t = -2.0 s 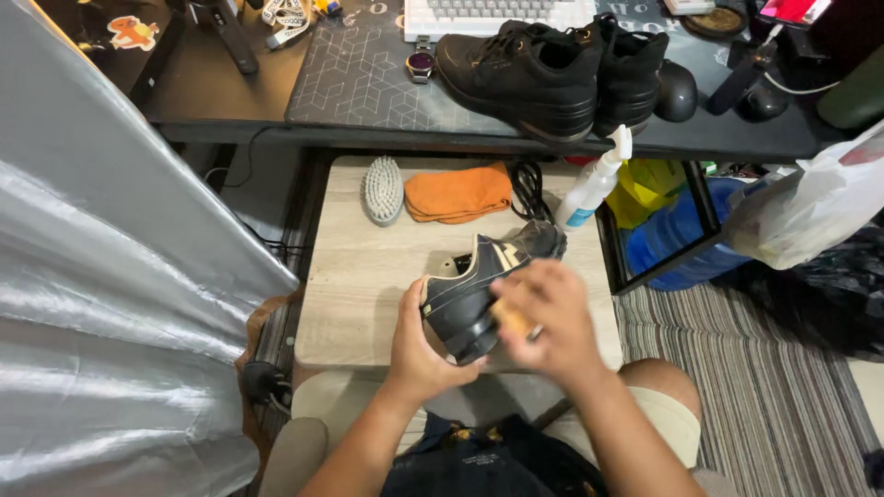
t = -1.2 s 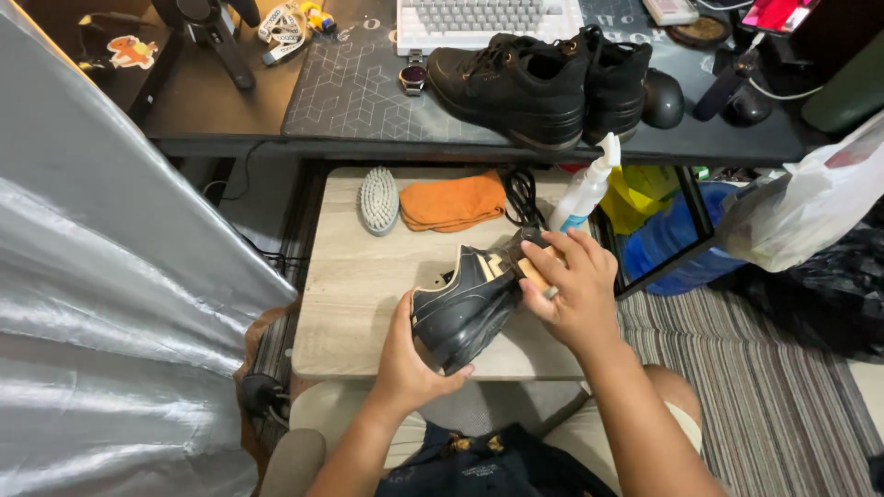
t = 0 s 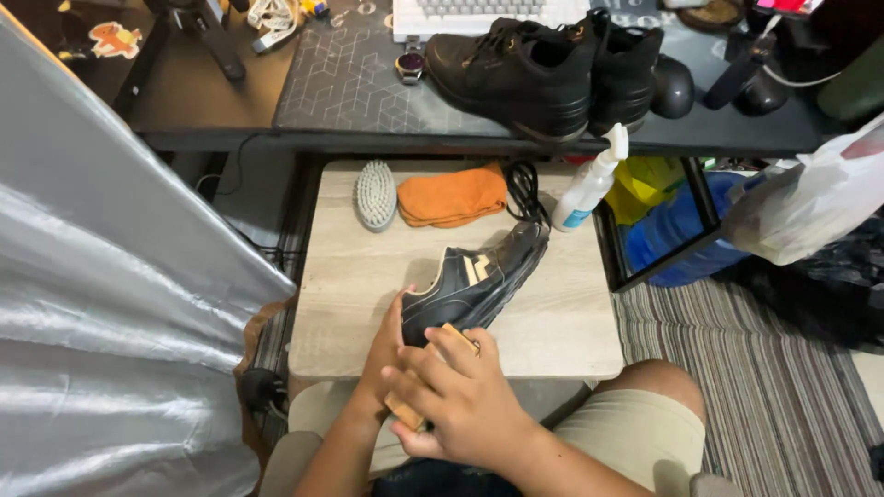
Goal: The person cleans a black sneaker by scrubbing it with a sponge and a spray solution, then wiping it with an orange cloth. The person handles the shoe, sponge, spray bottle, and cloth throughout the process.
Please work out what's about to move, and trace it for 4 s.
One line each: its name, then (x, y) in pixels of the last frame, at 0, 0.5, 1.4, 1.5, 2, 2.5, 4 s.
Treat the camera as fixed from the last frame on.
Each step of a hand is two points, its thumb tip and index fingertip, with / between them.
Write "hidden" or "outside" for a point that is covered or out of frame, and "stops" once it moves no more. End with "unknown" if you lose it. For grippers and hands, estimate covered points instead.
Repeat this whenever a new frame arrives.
wooden scrub brush: (430, 376) (539, 259) (501, 285) (518, 265) (436, 353) (502, 298) (497, 308)
left hand: (442, 343)/(417, 288) (455, 370)/(411, 285) (453, 367)/(409, 283) (454, 367)/(410, 283) (445, 345)/(419, 284) (457, 372)/(412, 284) (459, 374)/(415, 285)
right hand: (398, 426)/(387, 376) (526, 274)/(535, 239) (484, 304)/(490, 265) (504, 283)/(509, 246) (411, 386)/(416, 337) (486, 312)/(494, 276) (478, 324)/(489, 284)

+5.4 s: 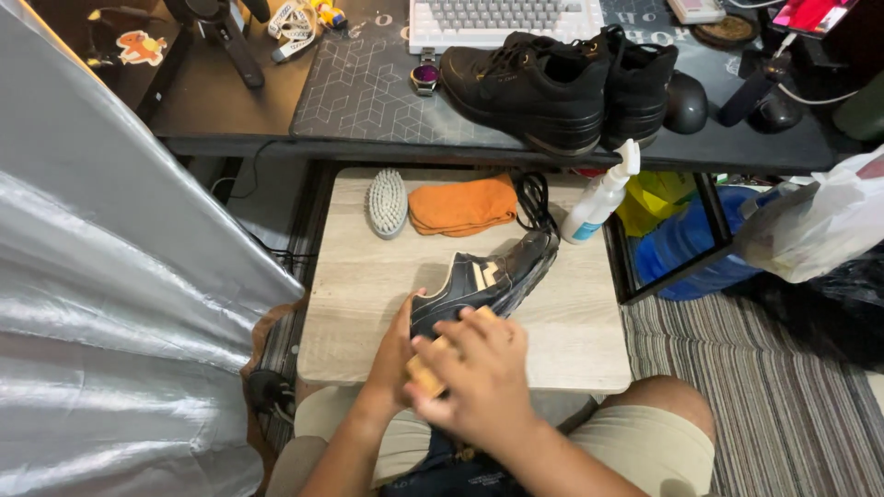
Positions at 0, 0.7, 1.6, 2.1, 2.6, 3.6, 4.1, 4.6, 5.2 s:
wooden scrub brush: (442, 359) (528, 275) (532, 274) (451, 349) (531, 270) (530, 275) (457, 337) (515, 285) (437, 359)
left hand: (457, 364)/(433, 293) (461, 373)/(419, 286) (463, 374)/(420, 286) (454, 346)/(429, 291) (464, 374)/(426, 288) (465, 372)/(425, 285) (466, 353)/(431, 287) (466, 372)/(423, 283) (456, 343)/(431, 290)
right hand: (413, 391)/(420, 342) (513, 285)/(517, 249) (506, 301)/(508, 261) (407, 388)/(416, 343) (507, 295)/(511, 257) (512, 300)/(512, 259) (423, 369)/(433, 321) (499, 301)/(498, 266) (396, 391)/(403, 348)

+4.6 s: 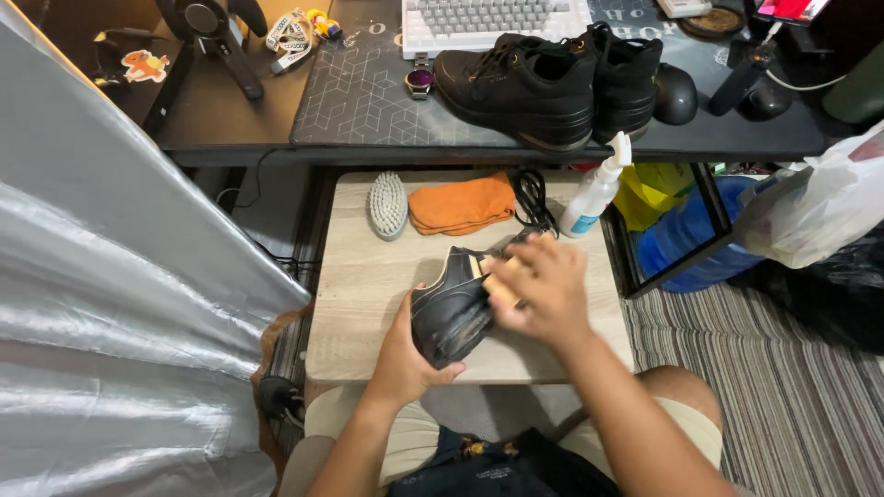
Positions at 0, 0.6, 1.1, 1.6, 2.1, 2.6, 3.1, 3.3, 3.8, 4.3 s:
black sneaker with cream stripes: (470, 291) (477, 284) (476, 291) (467, 287) (476, 279) (472, 291) (450, 310) (448, 317) (462, 315) (456, 312)
wooden scrub brush: (508, 282) (432, 356) (536, 250) (487, 311) (452, 334) (510, 287) (538, 269) (519, 299) (615, 288) (505, 326)
left hand: (464, 369)/(419, 284) (452, 341)/(427, 290) (461, 367)/(422, 285) (457, 370)/(419, 286) (451, 345)/(428, 289) (455, 366)/(420, 281) (397, 367)/(379, 284) (403, 367)/(377, 285) stops
right hand: (494, 298)/(491, 264) (394, 388)/(399, 346) (525, 259)/(523, 235) (467, 338)/(465, 303) (425, 354)/(432, 317) (501, 298)/(496, 266) (539, 264)/(527, 254) (517, 300)/(518, 275) (664, 281)/(621, 262) (482, 347)/(500, 300)

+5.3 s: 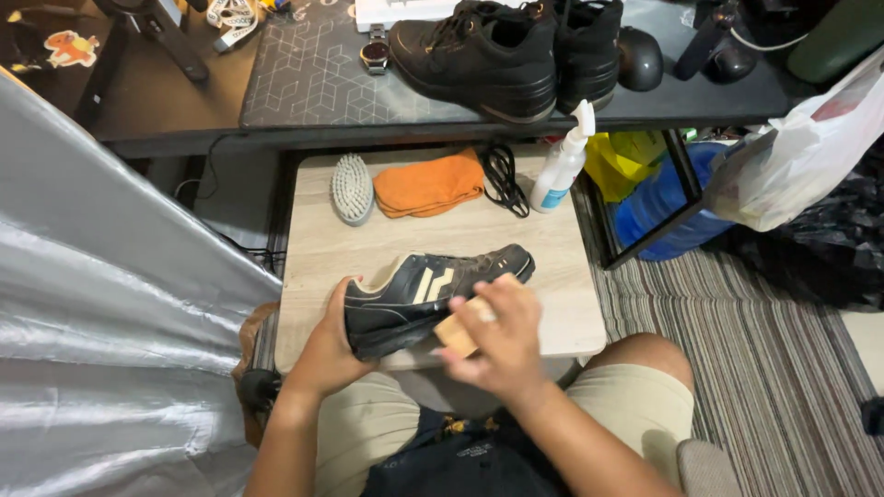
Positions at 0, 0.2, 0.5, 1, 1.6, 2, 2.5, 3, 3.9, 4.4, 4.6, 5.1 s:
black sneaker with cream stripes: (431, 295) (433, 293) (436, 291) (452, 274) (439, 292) (439, 291) (437, 287) stops
wooden scrub brush: (470, 323) (447, 332) (478, 284) (412, 334) (554, 262) (538, 265) stops
white spray bottle: (561, 166) (561, 166) (561, 166) (561, 166) (561, 166) (561, 166) (555, 172) (577, 293) (525, 397) (471, 417) (459, 418) (582, 193)
left hand: (382, 354)/(353, 274) (382, 355)/(352, 275) (416, 354)/(367, 286) (414, 357)/(369, 288) (410, 356)/(371, 292) (411, 357)/(371, 290) (406, 351)/(358, 283) (401, 352)/(354, 278) stops
right hand: (443, 346)/(461, 300) (419, 363)/(433, 317) (457, 306)/(474, 259) (392, 365)/(399, 317) (602, 234)/(570, 251) (560, 253)/(573, 247) (554, 161)/(570, 148) (598, 257)/(591, 220) (493, 350)/(478, 338) (432, 382)/(421, 366) (416, 384)/(409, 375) (606, 154)/(628, 126)

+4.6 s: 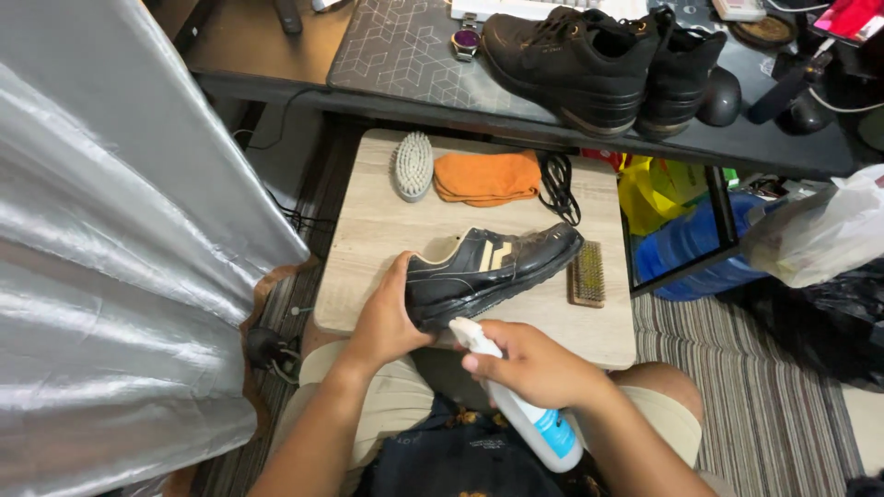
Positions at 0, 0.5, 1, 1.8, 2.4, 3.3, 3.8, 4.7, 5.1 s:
wooden scrub brush: (588, 273) (588, 273) (588, 273) (608, 266) (482, 293) (444, 305) (567, 234) (575, 242) (443, 325)
white spray bottle: (524, 400) (666, 209) (626, 179) stops
left hand: (438, 329)/(409, 250) (444, 329)/(410, 251) (445, 330)/(412, 255) (441, 327)/(409, 251) (444, 329)/(407, 252) (434, 303)/(409, 255) (449, 328)/(407, 253) (445, 333)/(407, 255) (442, 326)/(422, 256)
right hand: (465, 364)/(455, 355) (682, 179)/(710, 156) (635, 151)/(661, 132) (599, 281)/(644, 255) (461, 338)/(442, 300) (404, 349)/(403, 303) (554, 253)/(553, 219) (558, 257)/(561, 224) (423, 357)/(414, 318)

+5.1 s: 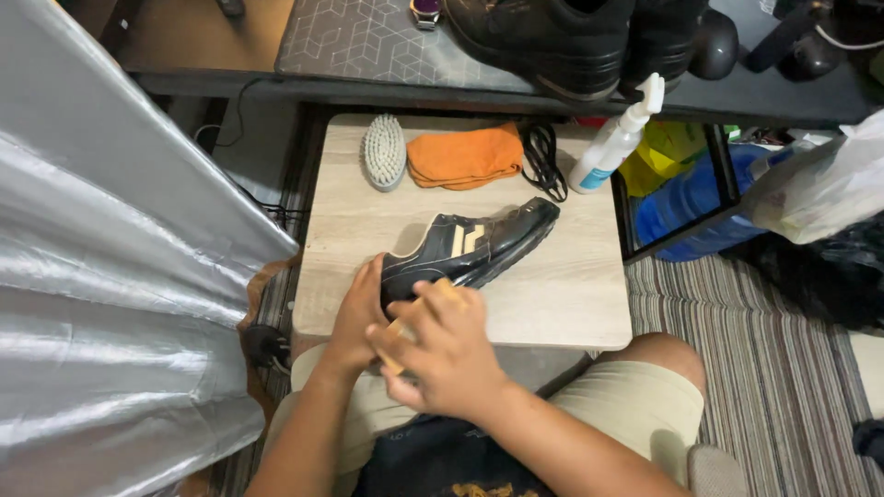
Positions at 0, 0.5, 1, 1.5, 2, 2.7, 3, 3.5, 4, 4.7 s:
wooden scrub brush: (414, 329) (552, 232) (440, 319) (512, 264) (490, 270) (413, 328) (491, 271) (559, 208) (523, 261) (605, 222)
left hand: (421, 324)/(395, 251) (430, 332)/(394, 255) (423, 321)/(393, 253) (427, 332)/(395, 256) (426, 330)/(388, 253) (407, 304)/(397, 255) (426, 330)/(386, 253) (423, 329)/(382, 251) (420, 332)/(385, 250) (485, 287)/(453, 195)
right hand: (395, 365)/(380, 326) (539, 237)/(538, 202) (419, 339)/(402, 305) (474, 283)/(469, 254) (459, 305)/(448, 275) (378, 364)/(370, 322) (454, 310)/(446, 278) (570, 208)/(556, 189) (506, 290)/(498, 255) (617, 220)/(601, 196)

